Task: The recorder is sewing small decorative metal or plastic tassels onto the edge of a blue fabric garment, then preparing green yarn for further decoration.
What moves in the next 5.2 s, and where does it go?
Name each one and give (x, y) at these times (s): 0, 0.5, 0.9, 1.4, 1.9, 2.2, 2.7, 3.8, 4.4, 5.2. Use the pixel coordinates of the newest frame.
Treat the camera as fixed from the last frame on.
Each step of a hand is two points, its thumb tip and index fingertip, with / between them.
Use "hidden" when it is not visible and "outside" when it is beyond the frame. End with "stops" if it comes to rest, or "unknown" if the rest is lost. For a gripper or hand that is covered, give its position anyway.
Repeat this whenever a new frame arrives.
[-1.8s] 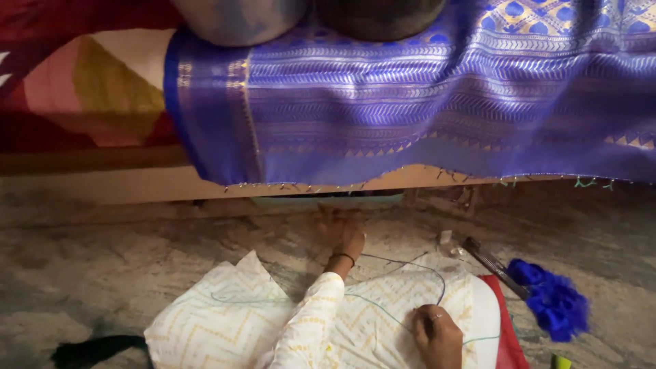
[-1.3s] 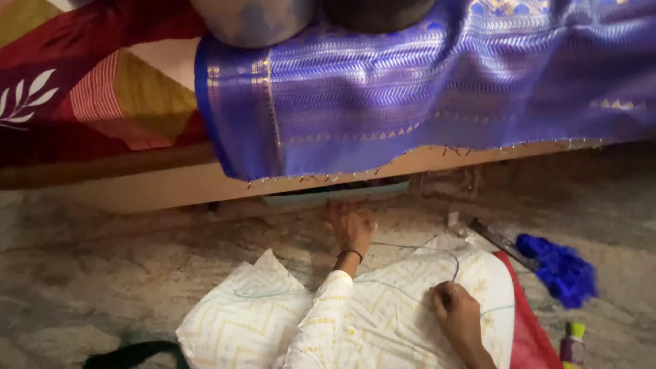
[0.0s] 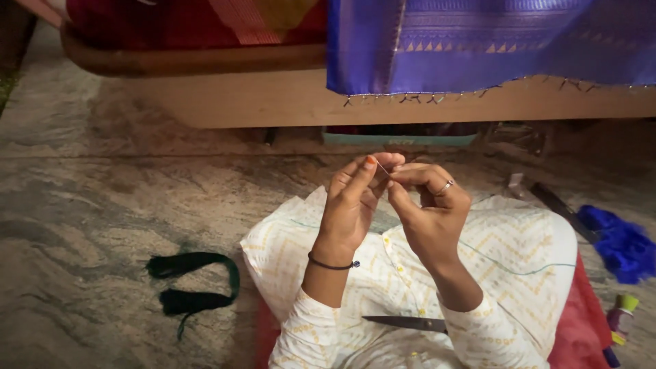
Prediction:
blue silk saree with gold border: (492, 43) (492, 43) (489, 21) (476, 29) (471, 29) (470, 25) (474, 18) (494, 62) (510, 68) (477, 76)
needle with dark blue thread: (383, 168) (385, 148) (353, 117) (342, 109) (340, 107) (337, 104) (350, 119) (373, 237) (413, 240) (354, 129)
left hand: (368, 162)/(388, 159) (344, 128)/(365, 127) (326, 94)/(329, 93) (327, 97)/(331, 100) (329, 96)/(336, 99) (329, 95)/(334, 100) (339, 115)/(347, 106) (327, 122)/(339, 120) (344, 124)/(352, 124) (329, 161)/(331, 159)
right hand: (393, 184)/(396, 176) (385, 157)/(389, 152) (355, 125)/(357, 120) (344, 115)/(346, 111) (345, 112)/(346, 107) (344, 112)/(358, 107) (362, 126)/(364, 124) (401, 324)/(406, 330) outside/(488, 368) (420, 211)/(412, 208)

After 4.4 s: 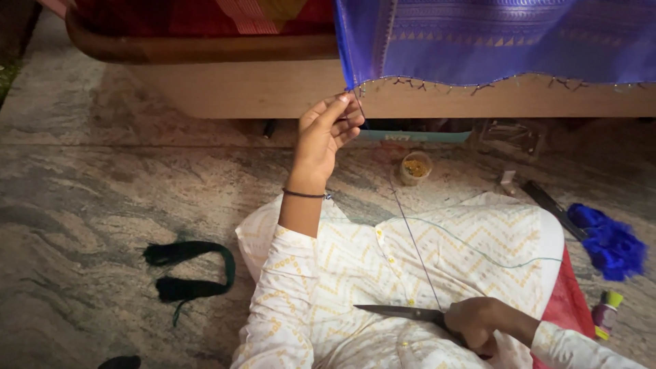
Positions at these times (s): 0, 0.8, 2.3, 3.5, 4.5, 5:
blue silk saree with gold border: (497, 41) (465, 45) (465, 45) (465, 45) (485, 18) (495, 2)
needle with dark blue thread: (405, 217) (350, 100) (321, 125) (313, 211) (320, 219) (338, 197)
left hand: (341, 99)/(349, 100) (325, 127)/(327, 126) (307, 165)/(303, 163) (294, 168)/(293, 167) (335, 101)/(339, 101) (333, 103)/(338, 107)
right hand: (474, 351)/(475, 348) (412, 185)/(404, 182) (336, 121)/(329, 124) (344, 303)/(333, 299) (344, 297)/(329, 291) (349, 96)/(340, 95)

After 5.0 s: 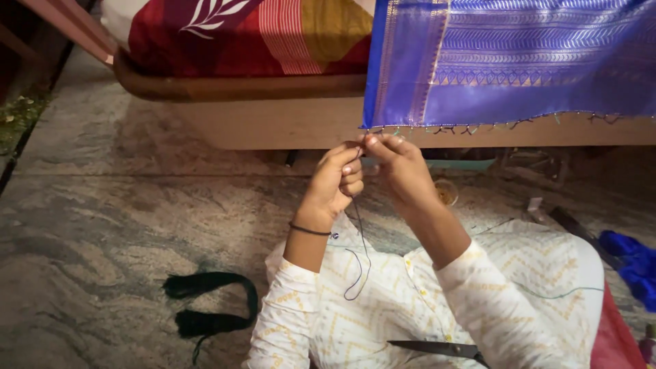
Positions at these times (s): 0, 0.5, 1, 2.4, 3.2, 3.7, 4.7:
blue silk saree with gold border: (516, 59) (514, 63) (520, 64) (499, 79) stops
needle with dark blue thread: (362, 241) (351, 253) (350, 266) (363, 225) (368, 243) (380, 230) (368, 235)
left hand: (356, 147)/(361, 152) (357, 123)/(364, 144) (369, 111)/(367, 138) (362, 149)/(363, 141) (373, 139)/(373, 140) (365, 129)/(366, 141) (369, 130)/(370, 127)
right hand: (372, 142)/(363, 140) (380, 149)/(376, 146) (378, 168)/(371, 160) (390, 149)/(392, 146) (392, 136)/(390, 136) (387, 139)/(384, 135) (392, 139)/(394, 136)

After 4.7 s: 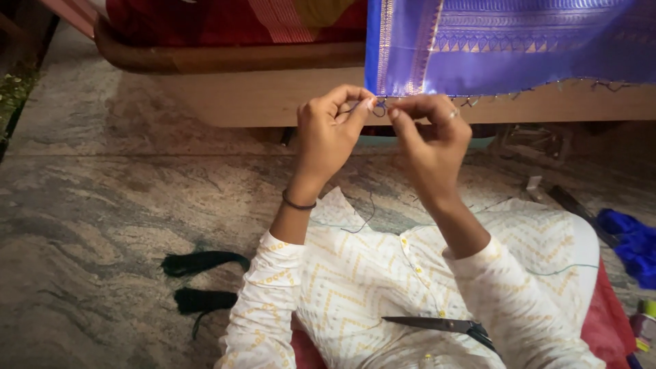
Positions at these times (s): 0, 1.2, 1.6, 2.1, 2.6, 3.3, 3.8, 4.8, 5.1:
black-handled scissors: (451, 326) (451, 326) (451, 326) (464, 329) (479, 243) (450, 149) (482, 204) (443, 335) (443, 335)
blue silk saree with gold border: (512, 44) (512, 44) (512, 44) (521, 60) (517, 71) (514, 66) (514, 66) (509, 41) (493, 36)
needle with dark blue thread: (369, 210) (352, 216) (371, 208) (364, 205) (371, 219) (364, 223) (377, 219) (354, 222) (372, 196)
left hand: (369, 99)/(371, 96) (358, 127)/(360, 127) (348, 128)/(339, 117) (363, 106)/(364, 106) (366, 114)/(368, 113) (354, 124)/(359, 125) (350, 113)/(344, 106) (351, 102)/(355, 103) (348, 100)/(352, 102)
right hand: (394, 108)/(397, 105) (385, 109)/(379, 110) (387, 181)/(392, 177) (510, 355)/(498, 341) (490, 273)/(497, 267) (471, 198)/(500, 181) (474, 231)/(491, 221) (383, 137)/(380, 140) (371, 112)/(372, 117)

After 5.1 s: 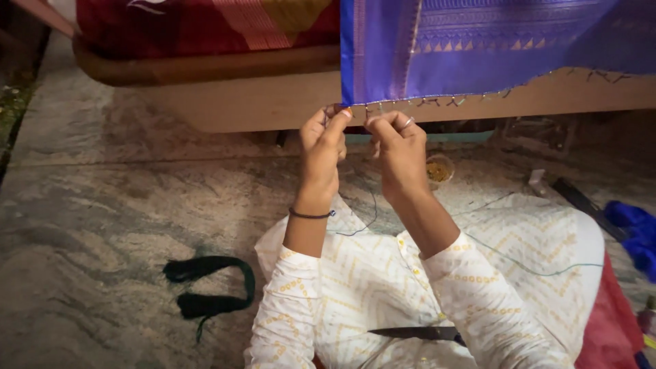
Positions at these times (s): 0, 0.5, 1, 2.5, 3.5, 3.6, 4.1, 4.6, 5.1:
small clear tub of gold beads: (439, 171) (439, 171) (439, 171) (439, 171) (439, 171) (439, 171) (476, 169) outside outside
blue silk saree with gold border: (499, 44) (507, 46) (489, 20) stops
needle with dark blue thread: (373, 210) (372, 209) (398, 218) (548, 227) hidden hidden hidden hidden hidden
left hand: (346, 111)/(350, 112) (360, 109)/(363, 112) (366, 114)/(370, 109) (497, 246)/(504, 252) (446, 210)/(446, 201) (450, 207)/(449, 193) (486, 181)/(484, 175) (537, 246)/(543, 223) (562, 200)/(563, 204)
right hand: (370, 122)/(371, 127) (388, 115)/(388, 112) (385, 118)/(384, 115) (610, 196)/(598, 201) (599, 122)/(596, 128) (582, 123)/(580, 127) (551, 181)/(554, 166) outside outside

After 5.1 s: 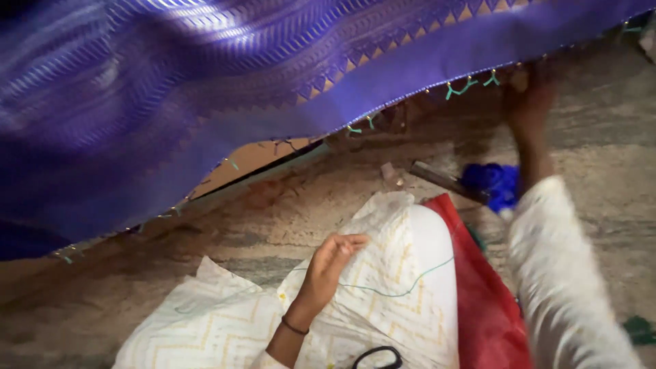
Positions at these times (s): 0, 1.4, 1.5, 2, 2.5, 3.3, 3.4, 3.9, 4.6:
left hand: (348, 248)/(356, 247) (359, 242)/(380, 236) (354, 245)/(375, 235) (313, 253)/(316, 246) (371, 256)/(365, 243) (371, 265)/(365, 249) (379, 268)/(371, 248) (377, 267)/(371, 249) (370, 269)/(367, 254)
right hand: (507, 89)/(515, 72) (352, 258)/(351, 240) (354, 242)/(355, 250) (403, 106)/(393, 102) (408, 127)/(411, 128) (395, 140)/(397, 125) (401, 155)/(401, 146) (548, 56)/(566, 31) (550, 190)/(549, 186)

